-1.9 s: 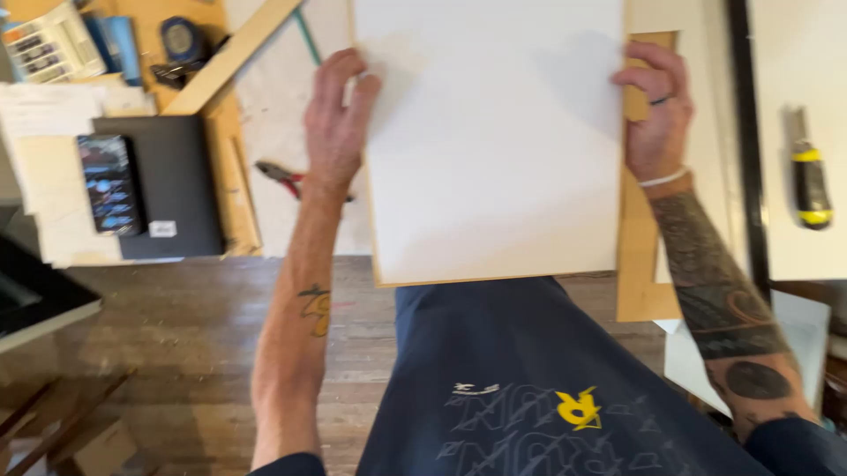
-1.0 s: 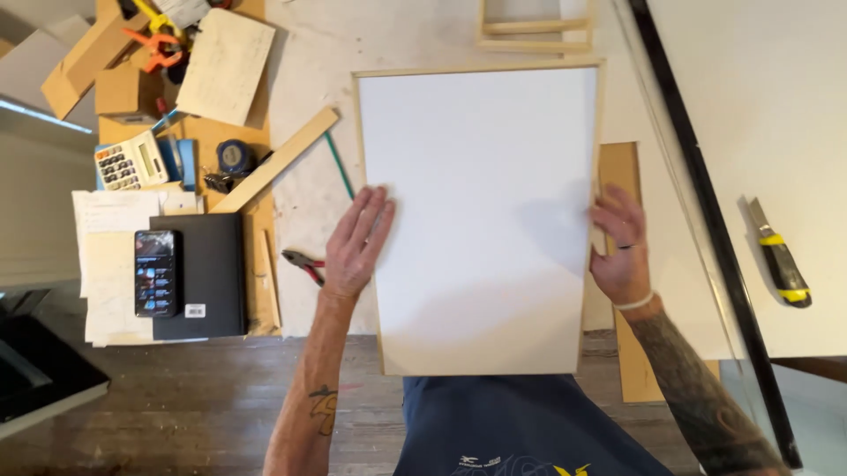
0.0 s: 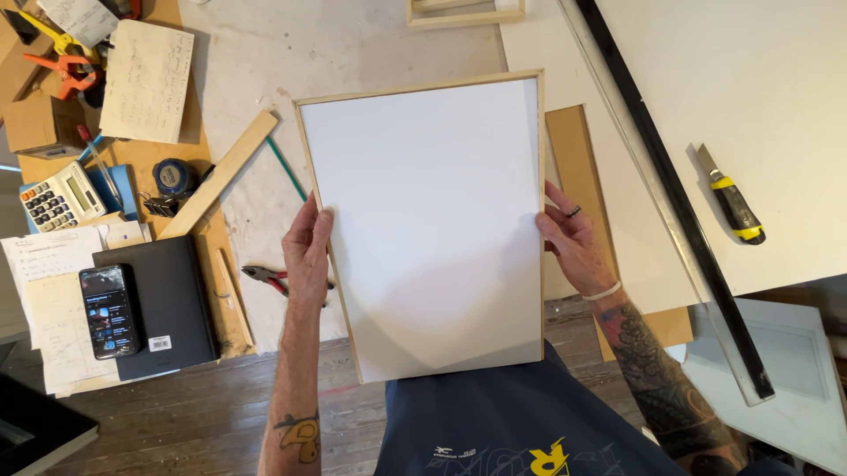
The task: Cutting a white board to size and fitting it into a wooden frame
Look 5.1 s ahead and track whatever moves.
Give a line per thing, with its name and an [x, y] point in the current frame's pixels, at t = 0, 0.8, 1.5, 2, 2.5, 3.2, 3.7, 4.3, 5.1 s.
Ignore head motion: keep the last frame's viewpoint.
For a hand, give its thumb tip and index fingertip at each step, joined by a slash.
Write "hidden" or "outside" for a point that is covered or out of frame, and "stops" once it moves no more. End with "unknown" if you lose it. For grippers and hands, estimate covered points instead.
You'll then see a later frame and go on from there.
white rectangular board: [430, 231] [430, 203] [427, 200] [437, 203] [435, 198] [435, 187] [440, 194] [436, 195] [430, 190]
large light wooden frame: [430, 231] [431, 202] [428, 200] [439, 203] [437, 201] [440, 207] stops
left hand: [325, 213]/[318, 192] [325, 194]/[324, 178] [334, 187]/[333, 174] [354, 174]/[351, 164] [351, 178]/[354, 171] [355, 188]/[354, 175] [362, 194]/[360, 182] [363, 200]/[350, 178] [366, 202]/[347, 181]
right hand: [544, 220]/[545, 187] [533, 187]/[528, 164] [520, 180]/[520, 149] [485, 184]/[500, 154] [504, 188]/[521, 166] [507, 168]/[514, 147] [508, 173]/[513, 150] [504, 171]/[505, 148] [503, 179]/[512, 155]

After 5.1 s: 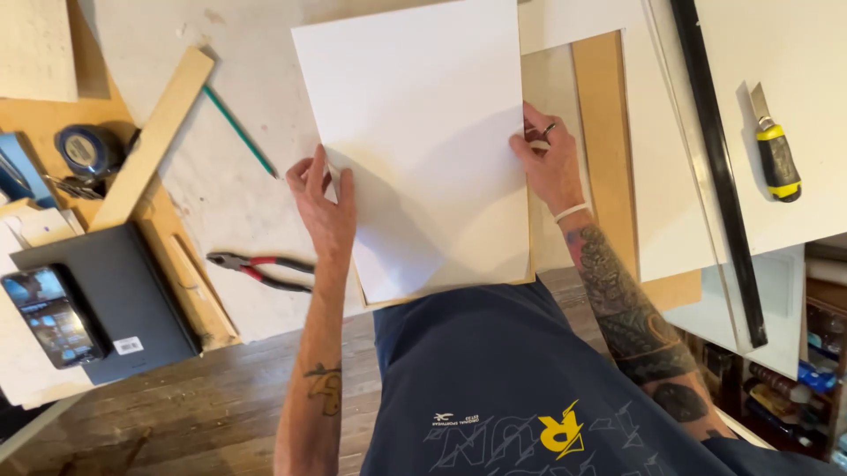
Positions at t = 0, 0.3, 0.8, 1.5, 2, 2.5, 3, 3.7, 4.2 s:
white rectangular board: [423, 156] [427, 160] [431, 165] [355, 106] [368, 24] [519, 246] [513, 223] [519, 241] [509, 226]
long black and clear straightedge: [708, 119] [708, 119] [708, 119] [708, 119] [708, 119] [667, 97] [691, 101] [737, 164] [737, 164]
left hand: [345, 173]/[319, 148] [353, 176]/[327, 148] [354, 179]/[330, 149] [295, 121]/[251, 102] [210, 43]/[191, 16] [541, 142]/[541, 130] [534, 148]/[529, 140] [601, 299]/[615, 249] [594, 287]/[617, 235]
right hand: [513, 139]/[524, 106] [512, 147]/[525, 110] [505, 164]/[525, 123] [417, 87]/[448, 46] [541, 122]/[556, 85] [696, 283]/[740, 256] [750, 260]/[774, 245] [743, 180]/[779, 143] [775, 255]/[803, 240]

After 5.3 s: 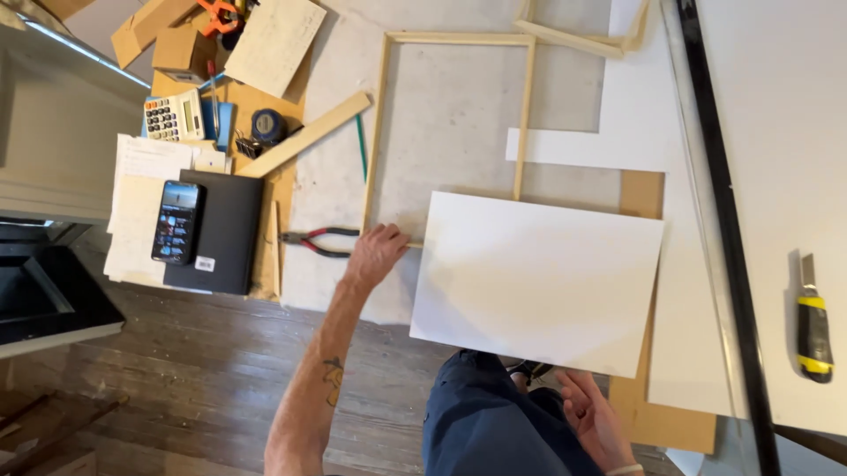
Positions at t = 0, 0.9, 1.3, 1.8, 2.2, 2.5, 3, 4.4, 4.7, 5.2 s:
white rectangular board: [536, 280] [524, 295] [532, 274] [538, 272] [546, 274] [545, 272] [536, 262] stops
large light wooden frame: [447, 143] [438, 74] [453, 159] stops
long black and clear straightedge: [721, 198] [721, 198] [721, 198] [727, 274] [679, 286] [635, 282] [630, 306] stops
left hand: [406, 247]/[402, 245] [372, 170]/[378, 162] [524, 361]/[548, 308] [562, 375]/[594, 322] [612, 314]/[620, 283] [649, 293]/[646, 249] [649, 287]/[648, 245] stops
right hand: [587, 373]/[565, 369] [575, 383]/[564, 387] [640, 424]/[644, 415] [723, 455]/[771, 453] outside [581, 469]/[604, 470] [586, 472]/[608, 462] stops

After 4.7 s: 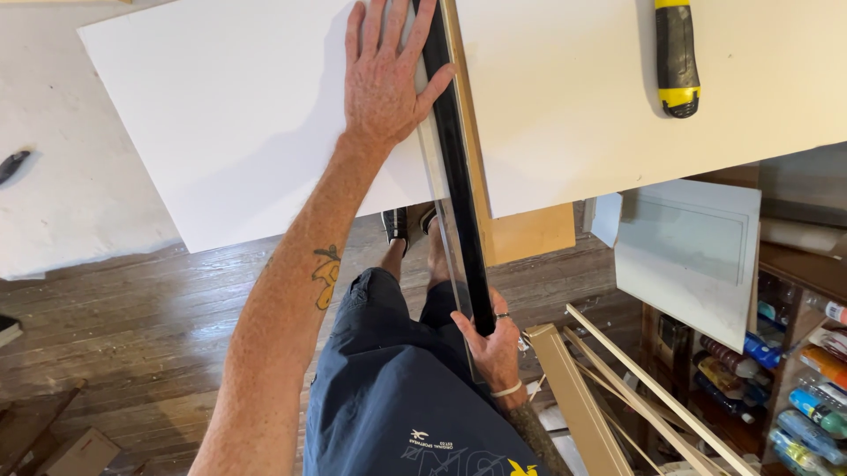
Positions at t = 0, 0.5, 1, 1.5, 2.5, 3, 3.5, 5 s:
white rectangular board: [275, 99] [277, 99] [281, 96] [306, 109] [312, 143] [312, 127] [308, 119] [290, 123]
long black and clear straightedge: [445, 112] [445, 114] [439, 98] [438, 59] outside [438, 37] [425, 47] [440, 76]
left hand: [457, 63]/outside [457, 62]/outside [403, 46]/outside [351, 9]/outside [349, 46]/outside [442, 19]/outside [400, 60]/[384, 3] [372, 227]/[391, 202]
right hand: [456, 315]/[482, 288] [455, 317]/[484, 289] [469, 325]/[499, 285] [482, 317]/[503, 284] [453, 184]/[475, 147] [483, 252]/[501, 193] [457, 230]/[463, 186] [466, 212]/[466, 177]

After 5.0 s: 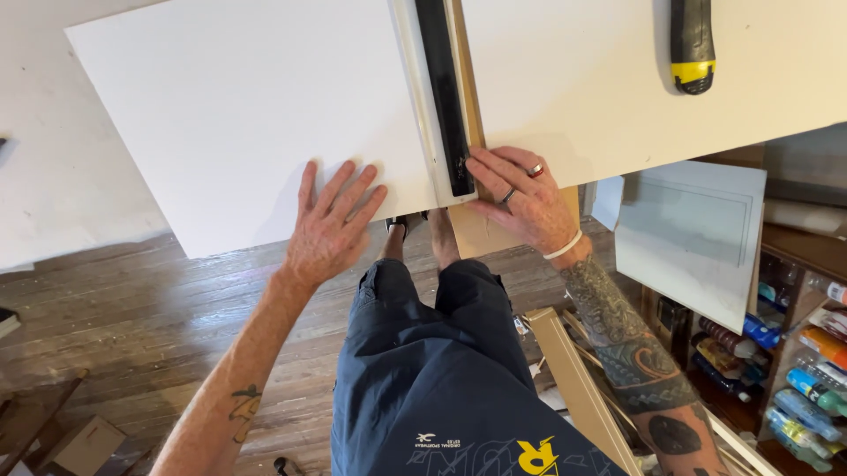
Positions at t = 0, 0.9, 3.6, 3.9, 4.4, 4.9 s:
white rectangular board: [278, 106] [282, 88] [268, 108] [259, 104] stops
long black and clear straightedge: [437, 53] [438, 41] [423, 22] [424, 16] [438, 111] [437, 63]
left hand: [368, 215]/[386, 189] [450, 204]/[451, 125] [440, 207]/[419, 173] [440, 204]/[439, 135] [441, 204]/[441, 133] [443, 215]/[446, 132]
right hand: [465, 199]/[465, 161] [464, 193]/[470, 175] [284, 34]/outside unknown

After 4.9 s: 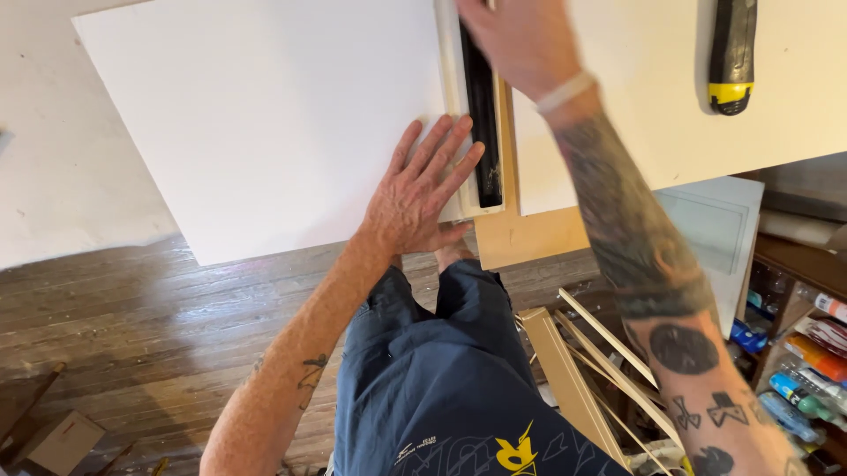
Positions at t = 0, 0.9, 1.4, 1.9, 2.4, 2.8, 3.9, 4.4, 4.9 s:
white rectangular board: [294, 106] [315, 102] [320, 118] [324, 108] [332, 107] stops
long black and clear straightedge: [476, 73] [474, 10] outside [475, 13] [486, 50] [486, 54] [497, 52] [495, 29] [493, 47]
left hand: [470, 228]/[483, 146] [477, 218]/[498, 150] [480, 221]/[481, 151] [273, 32]/outside [185, 53]/[151, 12] [185, 70]/[150, 23] [186, 72]/[146, 23] [183, 66]/[145, 18] [183, 63]/[142, 14]

